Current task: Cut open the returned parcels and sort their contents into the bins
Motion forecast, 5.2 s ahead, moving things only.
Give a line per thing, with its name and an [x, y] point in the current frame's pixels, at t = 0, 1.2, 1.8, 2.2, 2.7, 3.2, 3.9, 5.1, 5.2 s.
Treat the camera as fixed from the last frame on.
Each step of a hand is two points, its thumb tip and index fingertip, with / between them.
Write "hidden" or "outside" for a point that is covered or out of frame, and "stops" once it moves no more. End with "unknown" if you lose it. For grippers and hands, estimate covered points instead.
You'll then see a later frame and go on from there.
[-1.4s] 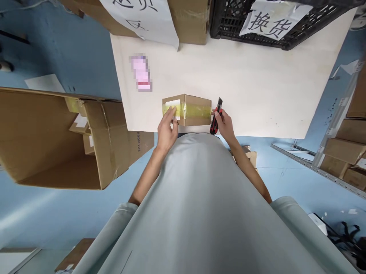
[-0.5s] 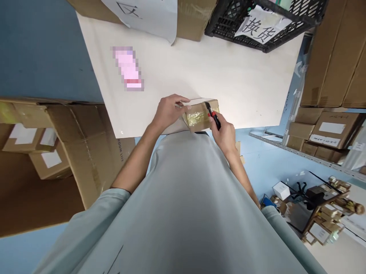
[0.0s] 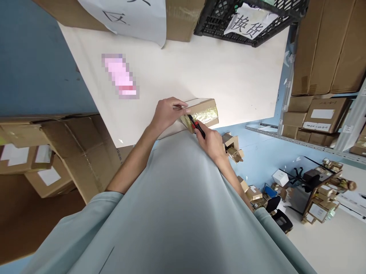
small cardboard parcel: [194, 116] [196, 116] [198, 117] [200, 114] [204, 113] [204, 112] [203, 113] [207, 114] [206, 114]
red and black utility knife: [197, 126] [190, 129] [192, 132] [192, 137] [231, 116] [229, 115] [228, 116] [228, 119] [227, 119]
left hand: [190, 111]/[188, 107] [187, 111]/[187, 109] [188, 112]/[188, 109] [189, 108]/[188, 105] [198, 105]/[196, 98] [217, 112]/[214, 105] [216, 111]/[214, 104] [218, 115]/[217, 110] [217, 115]/[216, 110]
right hand: [197, 130]/[196, 121] [193, 135]/[193, 131] [197, 138]/[193, 132] [199, 144]/[193, 140] [227, 120]/[223, 114] [225, 119]/[219, 112] [226, 120]/[221, 111] [227, 125]/[224, 120] [227, 125]/[224, 120]

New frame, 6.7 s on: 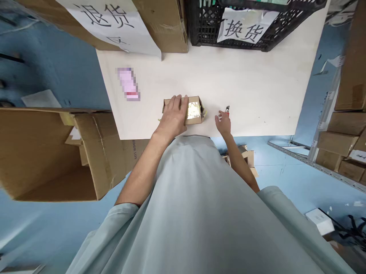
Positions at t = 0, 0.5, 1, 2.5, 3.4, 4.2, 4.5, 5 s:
small cardboard parcel: [184, 111] [172, 123] [170, 119] [179, 121] [179, 116] [182, 117] stops
red and black utility knife: [227, 113] [224, 120] stops
white foam wrapping sheet: hidden hidden hidden [169, 117] [169, 117] [169, 117] [169, 117] [180, 116]
left hand: [190, 126]/[189, 96] [153, 135]/[151, 106] [158, 131]/[150, 108] [162, 135]/[159, 128] [164, 135]/[159, 116] [164, 133]/[160, 117] [165, 131]/[160, 115] [179, 119]/[186, 111]
right hand: [216, 115]/[218, 111] [197, 116]/[196, 116] [193, 112]/[195, 111] [197, 118]/[195, 108] [201, 111]/[202, 103] [203, 133]/[205, 121] [202, 131]/[203, 115] [203, 131]/[203, 116]

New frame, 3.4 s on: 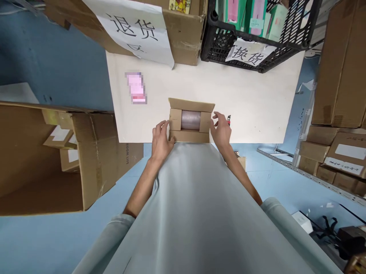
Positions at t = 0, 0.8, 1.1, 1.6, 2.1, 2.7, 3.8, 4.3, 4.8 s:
white foam wrapping sheet: [190, 120] [190, 120] [190, 120] [197, 121] [198, 122] [197, 122] [194, 124] [192, 127] [192, 131]
left hand: [173, 139]/[170, 120] [171, 137]/[169, 121] [173, 135]/[170, 120] [187, 124]/[193, 117] [186, 124]/[189, 126] [187, 124]/[193, 119] [187, 130]/[193, 124] [187, 135]/[190, 120] [187, 135]/[187, 126]
right hand: [212, 119]/[211, 111] [209, 138]/[211, 127] [207, 136]/[209, 122] [208, 137]/[209, 123] [208, 138]/[208, 123] [207, 135]/[207, 123] [205, 133]/[205, 118] [198, 134]/[197, 119] [203, 129]/[199, 127]

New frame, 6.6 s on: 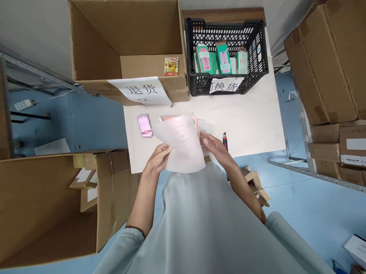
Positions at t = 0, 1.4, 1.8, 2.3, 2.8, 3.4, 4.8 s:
pink paperback book: [192, 135] [192, 142] [190, 141] [190, 138] [190, 122] [211, 130] [226, 131]
white foam wrapping sheet: [183, 143] [188, 151] [185, 144] [186, 126] stops
left hand: [175, 147]/[176, 146] [181, 147]/[186, 141] [171, 149]/[170, 137] [167, 148]/[170, 143] [164, 123]/[173, 128] [203, 135]/[202, 136] [216, 134]/[214, 133]
right hand: [202, 139]/[197, 133] [197, 149]/[202, 153] [195, 145]/[194, 146] [197, 138]/[195, 137] [206, 131]/[203, 129] [226, 128]/[220, 128] [241, 130]/[232, 128]

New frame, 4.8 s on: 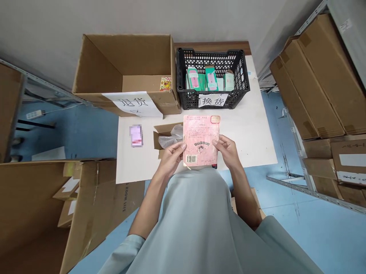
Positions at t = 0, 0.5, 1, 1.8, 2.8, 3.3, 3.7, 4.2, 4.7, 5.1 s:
pink paperback book: [201, 141] [190, 140] [197, 140] [194, 141] [201, 145] [200, 147] [201, 140] [198, 147] [194, 143] [195, 143]
left hand: [187, 144]/[191, 143] [192, 144]/[192, 141] [183, 143]/[176, 134] [184, 147]/[182, 142] [189, 147]/[189, 144] [179, 151]/[183, 149] [180, 149]/[178, 143] [182, 155]/[181, 143] [177, 140]/[173, 153] [185, 147]/[185, 144]
right hand: [212, 140]/[208, 139] [200, 143]/[200, 139] [205, 142]/[201, 140] [205, 142]/[203, 137] [210, 141]/[209, 142] [209, 148]/[210, 152] [210, 145]/[214, 138] [212, 151]/[208, 142] [202, 143]/[208, 152] [204, 141]/[207, 137]

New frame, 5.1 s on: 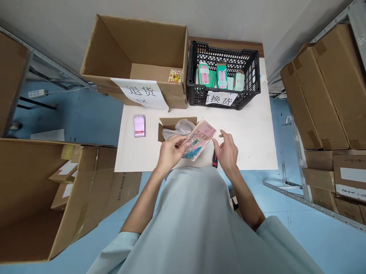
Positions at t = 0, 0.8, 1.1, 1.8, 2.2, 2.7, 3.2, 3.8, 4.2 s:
small cardboard parcel: [177, 132] [177, 132] [177, 132] [177, 132] [171, 137] [201, 169] [257, 262] outside outside
pink paperback book: [198, 140] [194, 139] [186, 122] [168, 78] [168, 78] [168, 78] hidden hidden hidden
left hand: [191, 142]/[191, 139] [181, 144]/[174, 138] [163, 125]/[164, 119] [153, 130]/[155, 131] [159, 140]/[164, 137] [184, 155]/[190, 149] [247, 235]/[245, 220] outside [237, 244]/[243, 240]
right hand: [211, 138]/[213, 134] [200, 133]/[200, 139] [183, 114]/[185, 119] [204, 125]/[206, 129] [191, 140]/[195, 141] [212, 189]/[217, 183] outside/[249, 266] outside outside

